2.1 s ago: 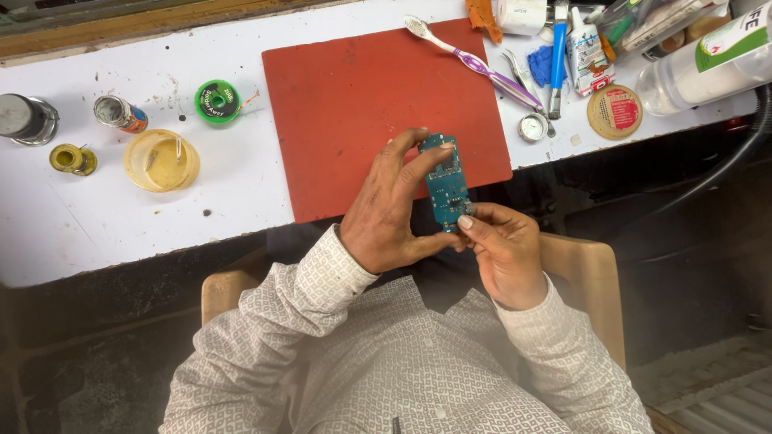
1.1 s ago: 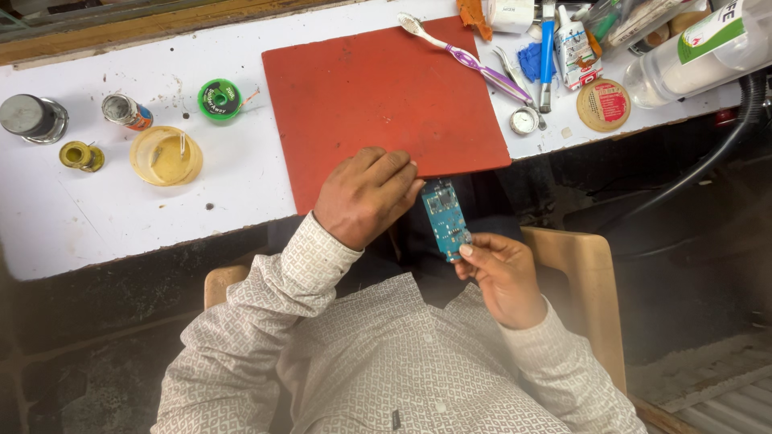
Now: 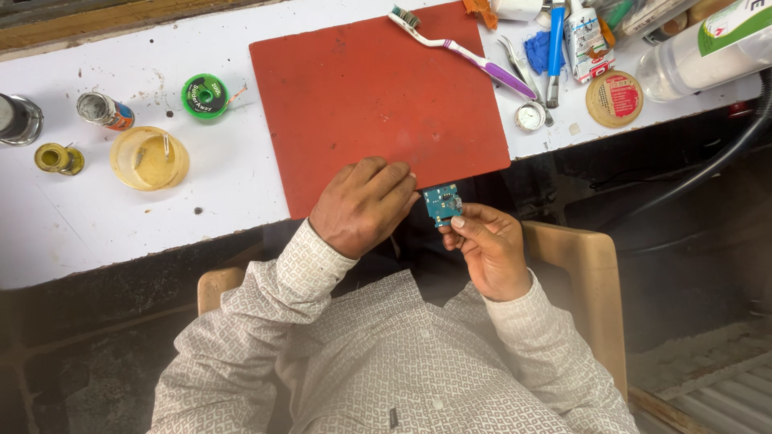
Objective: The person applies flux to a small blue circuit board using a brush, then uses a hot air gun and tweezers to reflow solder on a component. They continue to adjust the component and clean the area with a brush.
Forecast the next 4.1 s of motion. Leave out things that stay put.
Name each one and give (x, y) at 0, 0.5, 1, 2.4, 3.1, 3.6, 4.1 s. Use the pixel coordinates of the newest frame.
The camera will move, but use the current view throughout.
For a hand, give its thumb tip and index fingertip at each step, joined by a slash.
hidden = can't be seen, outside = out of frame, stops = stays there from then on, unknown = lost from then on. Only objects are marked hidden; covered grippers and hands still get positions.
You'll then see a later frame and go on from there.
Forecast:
left hand: (413, 194)/(410, 180) (410, 191)/(410, 175) (408, 194)/(409, 178) (243, 267)/(189, 258) (304, 292)/(284, 269) (309, 291)/(296, 269) (441, 289)/(423, 229)
right hand: (459, 219)/(451, 213) (457, 214)/(449, 209) (459, 214)/(449, 209) (550, 337)/(576, 321) outside unknown

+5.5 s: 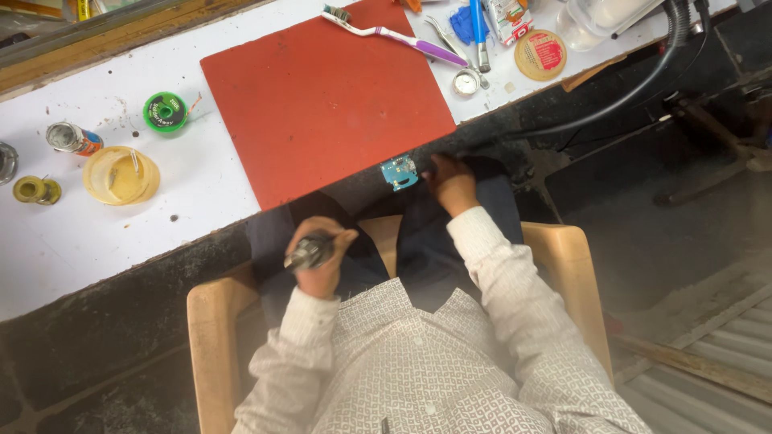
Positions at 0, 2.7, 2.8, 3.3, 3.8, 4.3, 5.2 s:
black hot air gun: (311, 251) (398, 188) (397, 188) (415, 174) (414, 177) (400, 191) (402, 192)
curved metal tweezers: (454, 47) hidden (580, 90) (501, 201) (483, 201) (475, 195) (448, 173)
left hand: (356, 231)/(338, 231) (434, 182)/(418, 157) (438, 181)/(420, 159) (440, 182)/(424, 165) (433, 186)/(410, 164) (435, 189)/(423, 168) (426, 191)/(416, 170)

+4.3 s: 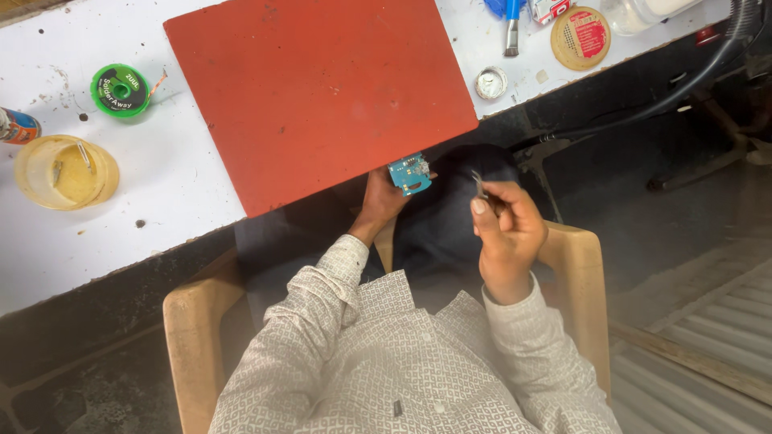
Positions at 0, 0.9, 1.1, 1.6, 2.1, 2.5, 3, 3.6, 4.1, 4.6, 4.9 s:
black hot air gun: (398, 177) (400, 178) (401, 177) (400, 176) (400, 176) (400, 176) (399, 175) (399, 177) (488, 192) (560, 92) (616, 102)
curved metal tweezers: (484, 193) (458, 169) (460, 169) (456, 171) (459, 172) (449, 195) (442, 195) (489, 198) (490, 226) (605, 174) (761, 226)
left hand: (436, 177)/(424, 153) (426, 177)/(416, 154) (423, 177)/(414, 155) (424, 176)/(415, 153) (427, 175)/(418, 152) (427, 175)/(416, 150) (427, 176)/(416, 152) (430, 177)/(419, 151) (495, 205)/(488, 179) (641, 126)/(605, 135) outside
right hand: (474, 203)/(482, 186) (438, 171)/(441, 166) (439, 171)/(442, 168) (437, 171)/(440, 164) (439, 173)/(441, 163) (457, 189)/(441, 167) (454, 188)/(437, 167) (480, 189)/(469, 173) (468, 218)/(467, 213) (541, 152)/(542, 140) (681, 164)/(696, 139)

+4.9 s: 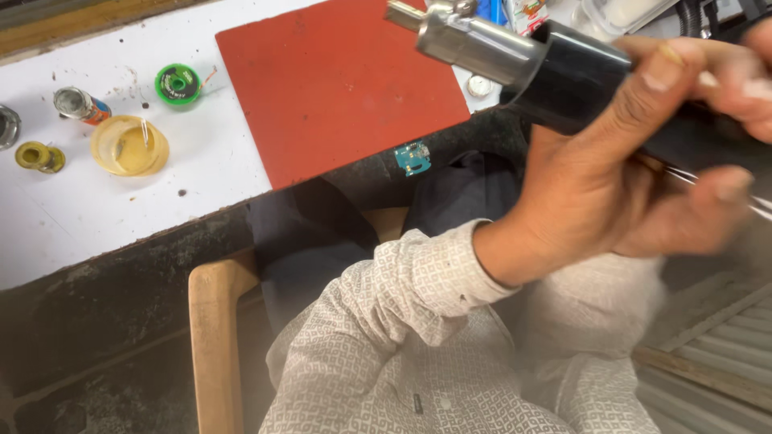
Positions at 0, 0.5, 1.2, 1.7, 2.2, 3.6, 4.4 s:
black hot air gun: (579, 82) (595, 187) (577, 196) (579, 197) (395, 195) (319, 237) (428, 171)
curved metal tweezers: (718, 189) hidden hidden hidden hidden hidden (492, 199)
left hand: (758, 135)/(720, 49) (581, 174)/(640, 210) (538, 174)/(597, 205) (544, 176)/(601, 206) (391, 207)/(464, 235) (368, 253)/(353, 233) (449, 179)/(439, 154)
right hand: (646, 142)/(655, 119) (685, 226)/(700, 199) (632, 208)/(655, 192) (638, 212)/(655, 198) (448, 297)/(447, 276) (436, 111)/(431, 118) (489, 171)/(480, 160)

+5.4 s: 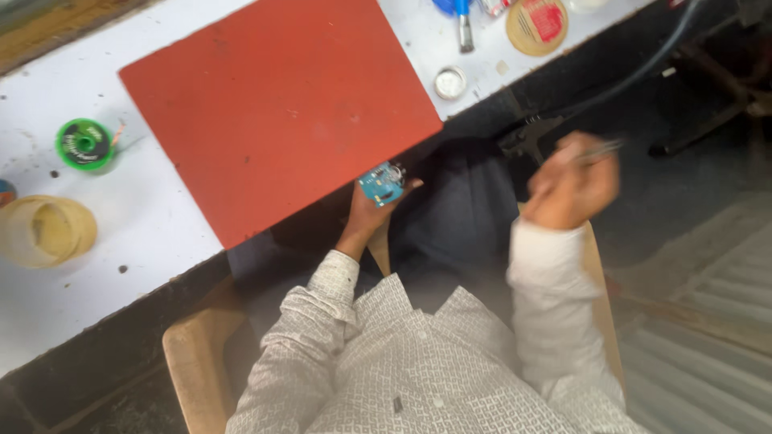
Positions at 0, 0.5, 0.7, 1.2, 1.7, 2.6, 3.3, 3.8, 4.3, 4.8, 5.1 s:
curved metal tweezers: (591, 154) (600, 152) (603, 151) (612, 149) (477, 185) (463, 185) stops
left hand: (427, 175)/(405, 156) (426, 175)/(405, 165) (426, 176)/(407, 163) (433, 171)/(413, 161) (428, 174)/(409, 158) (430, 178)/(406, 171) (428, 177)/(403, 163) (426, 177)/(400, 159) (428, 179)/(402, 164) (429, 179)/(404, 175) (423, 178)/(398, 163)
right hand: (576, 127)/(575, 131) outside outside (614, 99)/(619, 94) (466, 175)/(464, 150) (452, 174)/(450, 157) stops

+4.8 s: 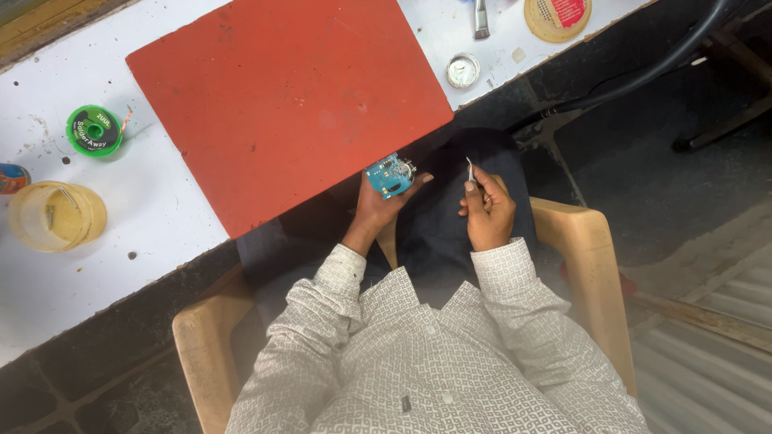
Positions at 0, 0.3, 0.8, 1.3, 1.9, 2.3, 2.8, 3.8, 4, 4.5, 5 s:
left hand: (439, 171)/(414, 167) (433, 170)/(408, 155) (436, 174)/(413, 160) (433, 172)/(407, 150) (436, 173)/(413, 157) (437, 175)/(416, 165) (431, 173)/(406, 152) (433, 174)/(406, 153) (430, 173)/(403, 149) (432, 173)/(406, 151) (435, 175)/(412, 160)

